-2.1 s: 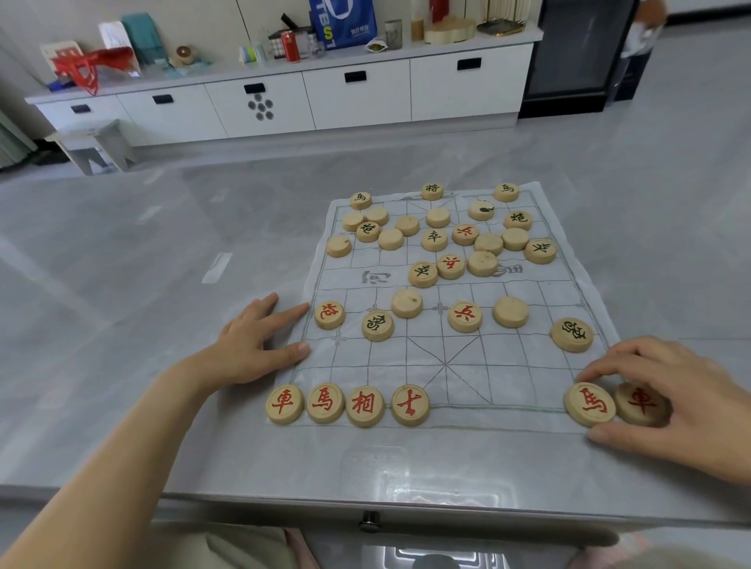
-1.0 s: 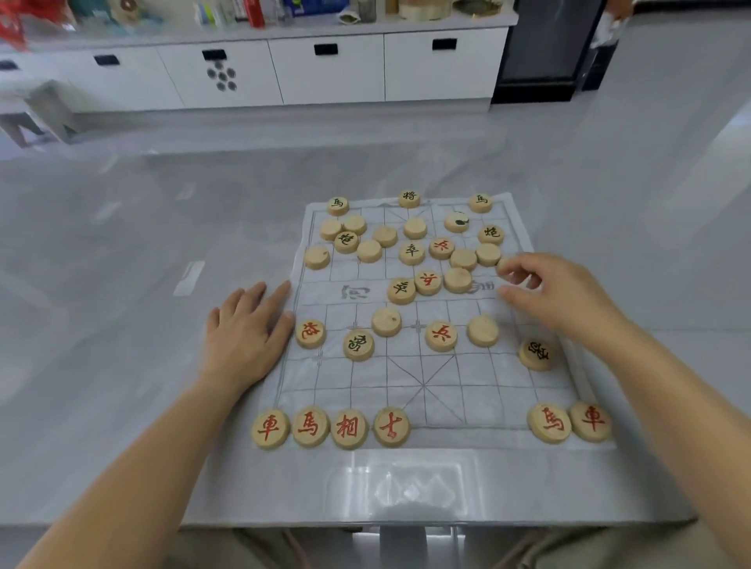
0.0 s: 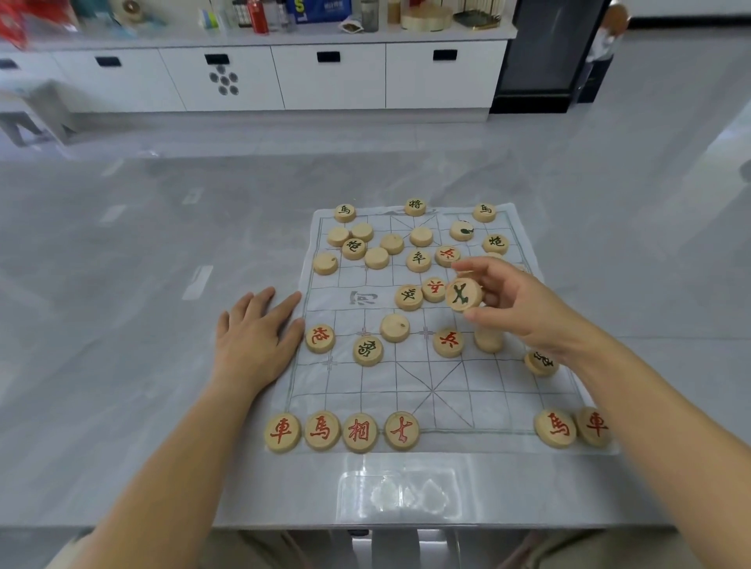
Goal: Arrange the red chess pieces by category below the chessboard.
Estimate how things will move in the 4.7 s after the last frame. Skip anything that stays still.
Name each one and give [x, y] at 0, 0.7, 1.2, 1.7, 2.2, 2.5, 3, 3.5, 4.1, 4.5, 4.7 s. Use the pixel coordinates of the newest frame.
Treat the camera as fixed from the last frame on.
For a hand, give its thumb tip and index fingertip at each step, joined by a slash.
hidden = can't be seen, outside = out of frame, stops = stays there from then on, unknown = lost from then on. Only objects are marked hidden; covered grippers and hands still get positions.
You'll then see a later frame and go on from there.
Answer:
black chariot (車) wooden chess piece: [470, 268] [470, 268] [470, 261] [476, 258] [478, 265] [480, 270] [486, 270] [480, 262] [468, 279] stops
right hand: [462, 317]/[450, 273] [461, 320]/[464, 288] [461, 270]/[470, 249] [481, 265]/[466, 239] [486, 268]/[467, 248] [491, 270]/[467, 253] [468, 286]/[468, 257] [466, 272]/[475, 248] [468, 273]/[470, 247] [456, 248]/[464, 237] [417, 252]/[422, 242]

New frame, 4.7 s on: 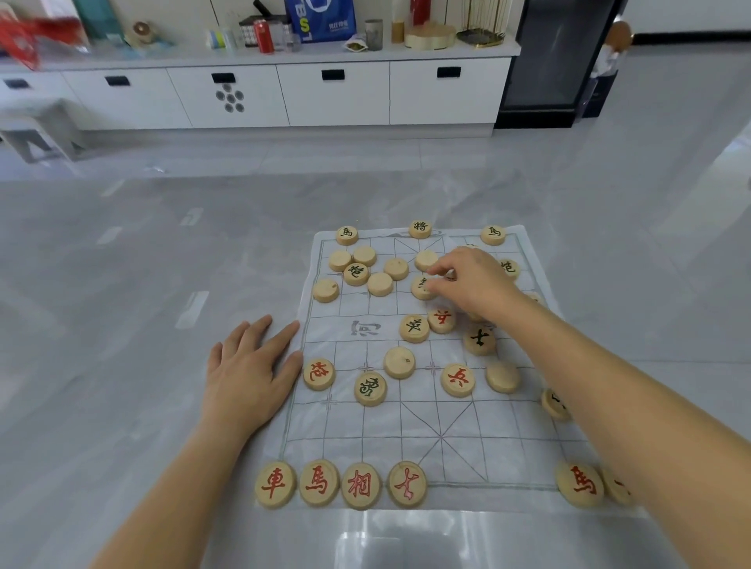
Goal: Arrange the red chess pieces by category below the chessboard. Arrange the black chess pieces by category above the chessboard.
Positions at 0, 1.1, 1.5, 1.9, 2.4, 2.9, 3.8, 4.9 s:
red general (帥) wooden chess piece: [379, 284] [397, 282] [402, 284] [400, 294] [441, 348] [450, 481] stops
right hand: [424, 279]/[428, 267] [405, 264]/[382, 273] [408, 276]/[388, 268] [389, 300]/[390, 279] [438, 377]/[424, 335] [430, 521]/[443, 463] [464, 471]/[468, 404] [513, 283]/[488, 279]

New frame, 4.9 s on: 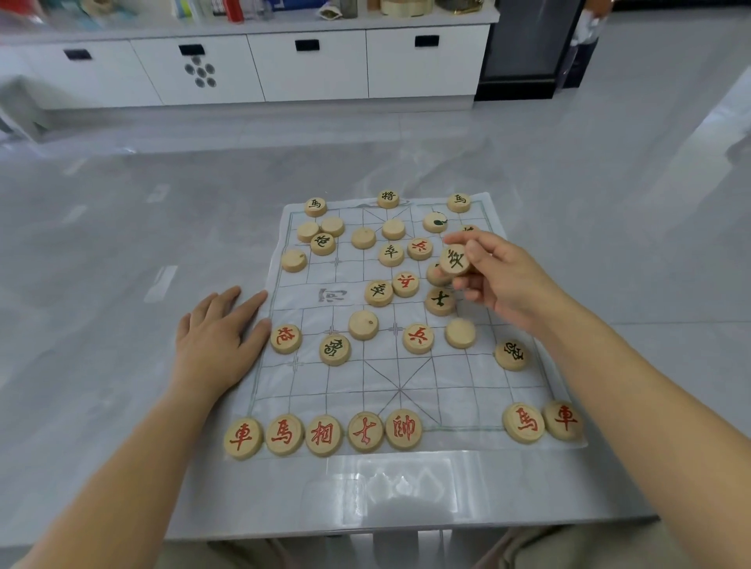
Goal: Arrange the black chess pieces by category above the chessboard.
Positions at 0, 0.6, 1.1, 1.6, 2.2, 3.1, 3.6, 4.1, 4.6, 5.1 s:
black chariot (車) wooden chess piece: [363, 237] [363, 237] [363, 237] [363, 237] [363, 237] [352, 230] [359, 242] [340, 263] [334, 279] [334, 279]
right hand: [467, 244]/[443, 240] [459, 287]/[454, 254] [451, 255]/[461, 236] [422, 255]/[430, 226] [412, 249]/[420, 231] [346, 229]/[342, 229] [362, 255]/[350, 227] [329, 275]/[336, 250] [302, 255]/[290, 233] [305, 233]/[284, 252]

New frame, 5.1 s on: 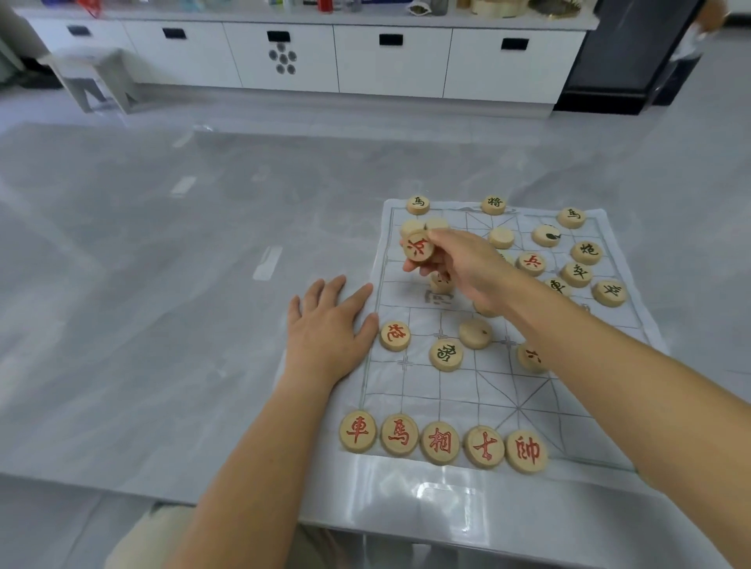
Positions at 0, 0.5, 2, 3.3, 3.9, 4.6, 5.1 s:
red soldier (兵) wooden chess piece: [418, 246] [513, 242] hidden [611, 324] stops
red cannon (炮) wooden chess piece: [580, 358] [580, 358] [621, 333] hidden hidden [604, 369] [604, 369]
red advisor (士) wooden chess piece: [475, 333] [475, 333] [475, 333] [475, 333] [518, 307] [656, 342] [576, 451]
right hand: [430, 231]/[401, 248] [512, 246]/[504, 226] [628, 332]/[618, 318] [518, 339]/[517, 322] [535, 284]/[506, 287] [632, 357]/[634, 315] [577, 479]/[544, 408]

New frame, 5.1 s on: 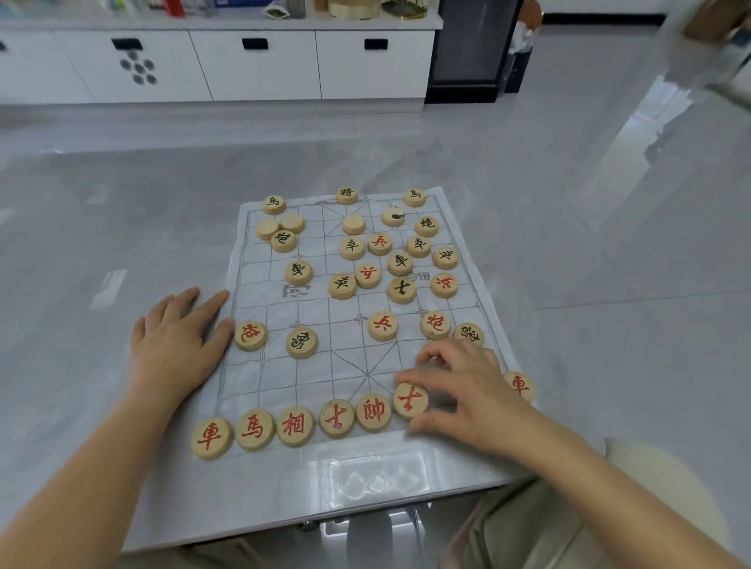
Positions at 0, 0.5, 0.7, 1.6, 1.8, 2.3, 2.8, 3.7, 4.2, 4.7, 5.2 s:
red elephant (相) wooden chess piece: [353, 223] [353, 223] [353, 223] [351, 215] [352, 217] [404, 261] [444, 328] [451, 398] stops
left hand: [230, 316]/[221, 290] [231, 316]/[222, 289] [230, 317]/[222, 289] [231, 319]/[223, 289] [230, 318]/[223, 289] [232, 318]/[223, 289] [230, 317]/[222, 290] [230, 317]/[221, 290] [230, 316]/[221, 289] [229, 286]/[226, 255] [232, 295]/[236, 268]
right hand: [407, 422]/[389, 370] [412, 426]/[399, 379] [406, 404]/[392, 336] [340, 201]/[338, 202] [359, 195]/[341, 204] [401, 280]/[397, 262] [428, 347]/[434, 316] [435, 432]/[444, 375] [435, 416]/[443, 358] [371, 329]/[385, 292] [322, 232]/[319, 218]

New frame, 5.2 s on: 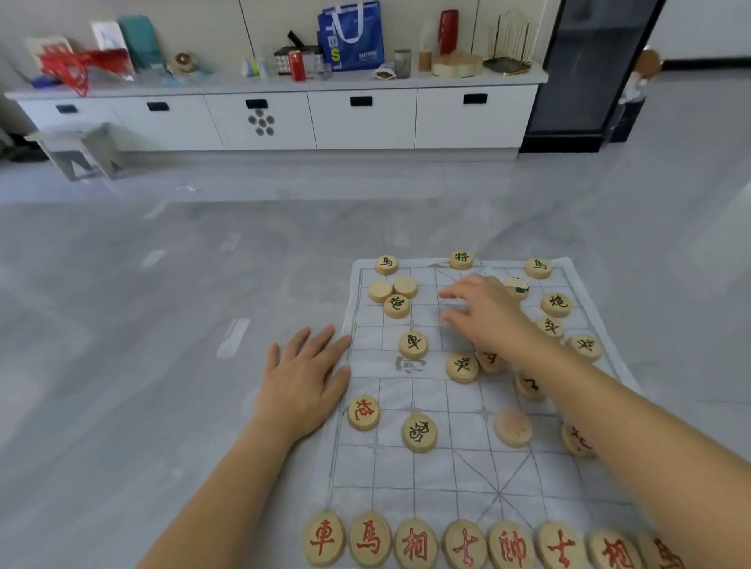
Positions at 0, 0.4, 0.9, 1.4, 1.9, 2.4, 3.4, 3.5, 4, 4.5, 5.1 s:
red soldier (兵) wooden chess piece: [405, 286] [407, 287] [434, 276] [452, 308] [412, 435] [421, 414] [383, 433] [401, 413] [404, 417] [404, 417] hidden
red cannon (炮) wooden chess piece: [363, 412] [363, 412] [363, 412] [363, 412] [363, 412] [363, 412] [363, 412] [363, 412] [363, 412] [396, 382] [371, 448]
right hand: [441, 303]/[436, 286] [405, 290]/[398, 272] [437, 271]/[427, 258] [442, 319]/[447, 294] [404, 449]/[403, 417] [409, 430]/[414, 396] [367, 456]/[377, 410] [390, 433]/[395, 388] [377, 432]/[390, 374] [384, 395]/[392, 362] [366, 471]/[369, 410]

